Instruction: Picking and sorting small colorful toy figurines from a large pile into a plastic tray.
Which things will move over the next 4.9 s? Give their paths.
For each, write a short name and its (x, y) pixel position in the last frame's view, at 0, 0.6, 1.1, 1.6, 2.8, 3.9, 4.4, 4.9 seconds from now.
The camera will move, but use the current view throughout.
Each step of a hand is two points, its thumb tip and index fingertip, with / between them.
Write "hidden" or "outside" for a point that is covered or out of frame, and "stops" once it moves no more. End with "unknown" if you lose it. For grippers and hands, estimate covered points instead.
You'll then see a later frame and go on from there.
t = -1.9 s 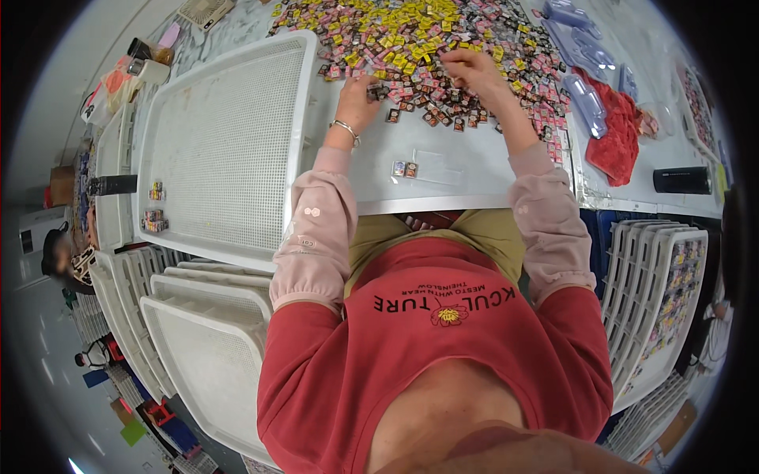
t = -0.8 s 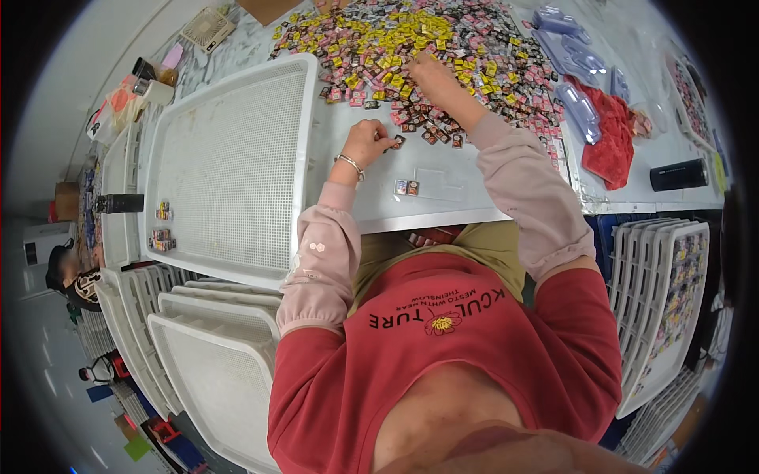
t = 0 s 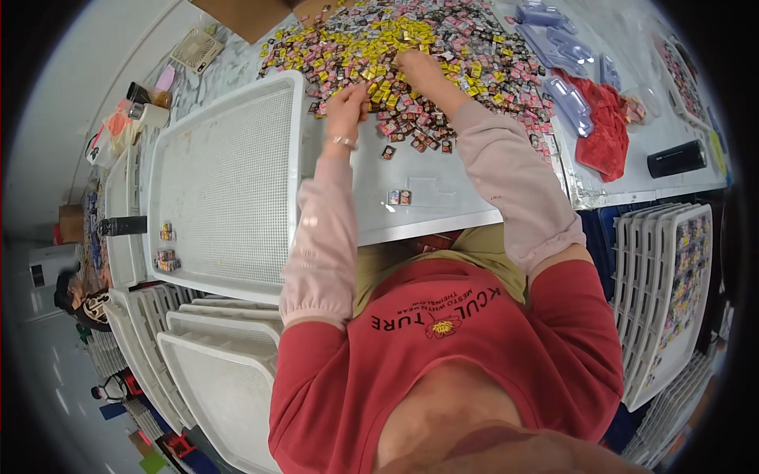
yellow toy tile: hidden hidden (385, 206) (383, 202) hidden (432, 168) (427, 176) (411, 177)
left hand: (362, 86)/(369, 88) (364, 92)/(359, 96) (383, 192)/(387, 190) (377, 190)/(381, 188) (400, 193)/(399, 190) (406, 182)/(402, 172) (420, 204)/(414, 186) (414, 192)/(404, 176)
right hand: (401, 69)/(396, 60) (431, 147)/(427, 144) (421, 187)/(419, 181) (422, 194)/(416, 192) (418, 181)/(415, 174) (435, 162)/(427, 155) (430, 173)/(426, 165) (418, 174)/(416, 167)

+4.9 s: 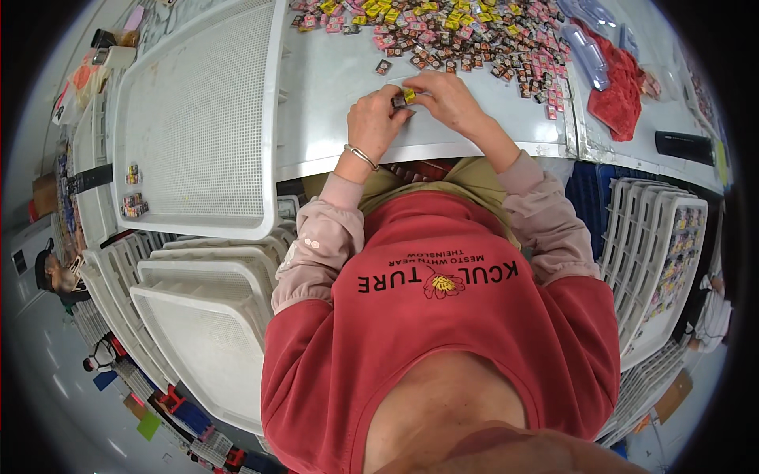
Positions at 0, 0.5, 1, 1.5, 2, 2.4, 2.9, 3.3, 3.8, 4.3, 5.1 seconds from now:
black toy tile: hidden hidden hidden (451, 67) (425, 71) (420, 95) stops
pink toy tile: hidden hidden hidden hidden hidden hidden hidden (426, 37) (436, 72) (435, 104) (434, 102)
left hand: (409, 113)/(399, 95) (431, 83)/(423, 76) (426, 52)/(429, 52) (412, 51)/(414, 48) (354, 65)/(367, 62) (418, 114)/(402, 87) (410, 105)/(401, 90) (365, 84)/(373, 75) (408, 104)/(404, 87) (391, 85)/(405, 74) (432, 124)/(436, 105)
right hand: (416, 93)/(414, 86) (462, 44)/(436, 46) (449, 51)/(439, 33) (454, 51)/(450, 36) (431, 70)/(418, 61) (424, 92)/(414, 89) (424, 102)/(418, 95) (428, 38)/(424, 29) (438, 72)/(432, 66) (426, 89)/(422, 78) (577, 101)/(578, 96)

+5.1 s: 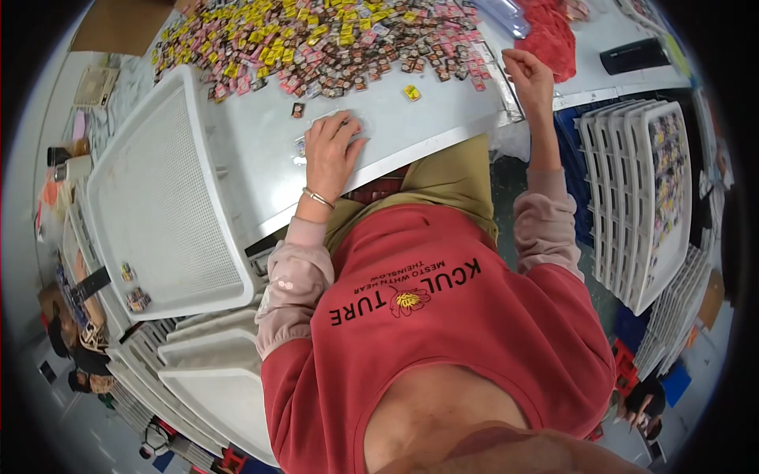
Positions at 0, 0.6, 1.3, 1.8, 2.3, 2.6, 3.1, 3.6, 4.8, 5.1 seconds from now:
yellow toy tile: (412, 92) (412, 92) (412, 92) (412, 92) (421, 92) (384, 103) (318, 128) stops
left hand: (364, 144)/(360, 125) (335, 148)/(333, 132) (353, 149)/(354, 127) (328, 158)/(321, 138) (308, 153)/(302, 137) (310, 159)/(306, 143) (334, 155)/(329, 136) (341, 150)/(331, 128) (321, 147)/(320, 136) (334, 144)/(330, 127)
right hand: (503, 60)/(502, 54) (431, 78)/(428, 71) (368, 119)/(361, 115) (365, 122)/(359, 117) (412, 97)/(414, 81) (388, 88)/(390, 85) (319, 117)/(318, 115) (349, 51)/(347, 43) (361, 58)/(344, 51) (339, 92)/(329, 90)

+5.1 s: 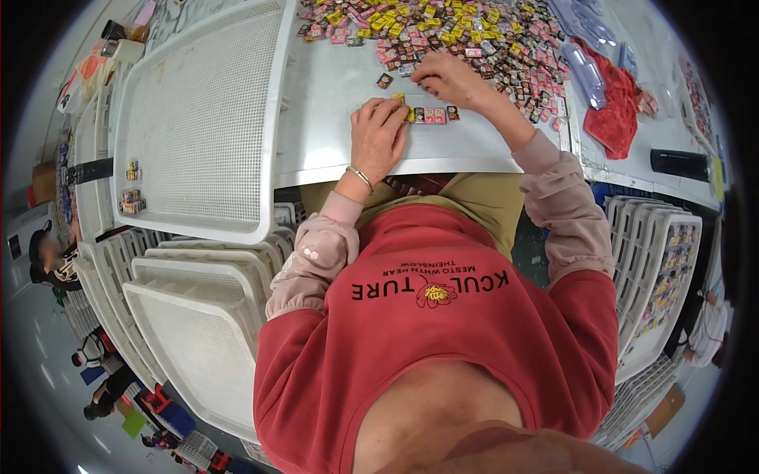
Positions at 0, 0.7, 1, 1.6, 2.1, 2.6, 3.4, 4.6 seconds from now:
left hand: (402, 126)/(406, 110) (386, 84)/(376, 78) (399, 84)/(391, 77) (406, 140)/(410, 111) stops
right hand: (426, 83)/(418, 77) (421, 74)/(417, 68) (398, 74)/(392, 67) (415, 105)/(413, 98) (424, 111)/(419, 104) (422, 103)/(418, 96) (416, 98)/(413, 97) (418, 97)/(414, 94)

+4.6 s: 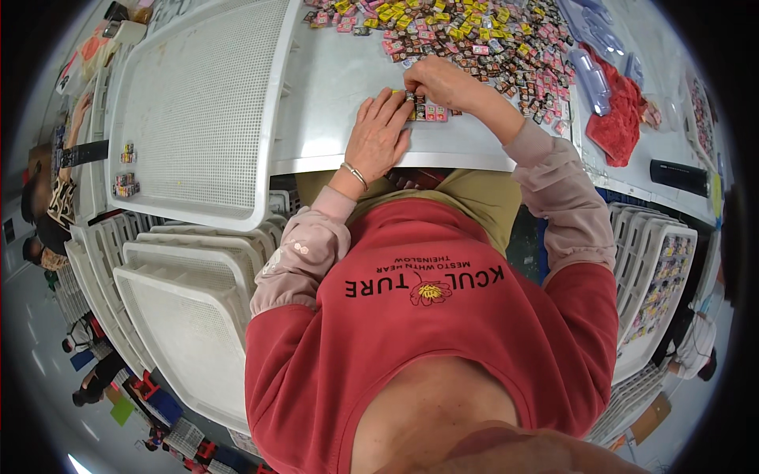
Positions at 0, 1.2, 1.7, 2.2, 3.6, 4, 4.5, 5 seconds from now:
clear plastic blister tray: (414, 109) (407, 109) (403, 100) (400, 102) (179, 120) (218, 114) (233, 105) (233, 105)
yellow toy tile: (397, 94) (397, 94) hidden hidden (164, 124) (208, 111) (225, 96) (225, 96)
dark brown toy tile: hidden (418, 96) hidden hidden hidden (217, 101) (237, 92) (237, 92)
yellow toy tile: (407, 111) (407, 111) (402, 104) hidden (176, 113) (218, 116) (229, 107) (229, 107)
black toy tile: (418, 112) (418, 112) (411, 99) hidden hidden (222, 113) (235, 106) (235, 106)
pink toy tile: (431, 113) (428, 111) (420, 95) (413, 86) hidden (227, 108) (240, 105) (240, 105)
pink toy tile: (441, 114) (439, 111) (431, 91) (419, 78) (162, 103) (231, 103) (247, 103) (247, 103)
left hand: (406, 131)/(412, 103) (378, 101)/(374, 72) (408, 123)/(399, 74) (403, 95)/(390, 80) (167, 118)/(172, 114) (215, 97)/(222, 92) (211, 79)/(211, 71) (139, 132)/(130, 144)
right hand: (420, 90)/(416, 87) (467, 115)/(460, 93) (445, 108)/(445, 88) (448, 99)/(446, 85) (414, 92)/(410, 87) (415, 92)/(411, 86) (423, 95)/(418, 90) (428, 95)/(425, 91)

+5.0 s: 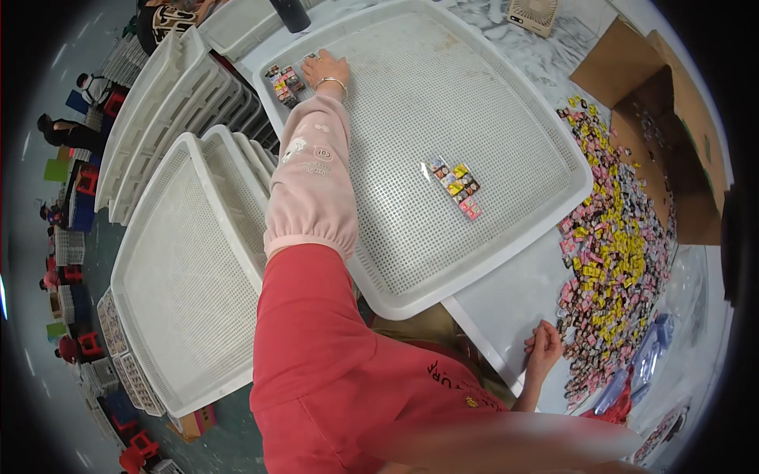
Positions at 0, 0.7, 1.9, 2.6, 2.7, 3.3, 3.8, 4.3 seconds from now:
clear plastic blister tray: (455, 187) (455, 187) (390, 113) (390, 116) (403, 121) (317, 121) (309, 116) (320, 123)
small cluster of colorful toy pieces: (311, 59) (374, 75) hidden hidden hidden hidden hidden hidden
yellow toy tile: (460, 172) (460, 172) (403, 99) hidden hidden hidden hidden hidden
yellow toy tile: (455, 187) (455, 187) (387, 107) hidden hidden hidden hidden hidden
black toy tile: (461, 197) (461, 197) (386, 116) hidden hidden hidden hidden hidden
pink toy tile: (467, 205) (467, 205) (387, 125) hidden hidden hidden hidden hidden
pink toy tile: (473, 213) (473, 213) (387, 133) hidden hidden hidden hidden hidden
left hand: (345, 60)/(326, 55) (396, 92)/(387, 85) (367, 96)/(364, 98) (395, 116)/(380, 115) (401, 123)/(383, 114) (315, 121)/(296, 114) (341, 120)/(336, 103) (387, 122)/(387, 100)
right hand: (541, 328)/(541, 322) (543, 319)/(545, 311) (416, 100)/(417, 103) (414, 110)/(416, 108) (419, 115)/(419, 114) (477, 186)/(472, 166) (546, 296)/(548, 282) (529, 320)/(530, 312)

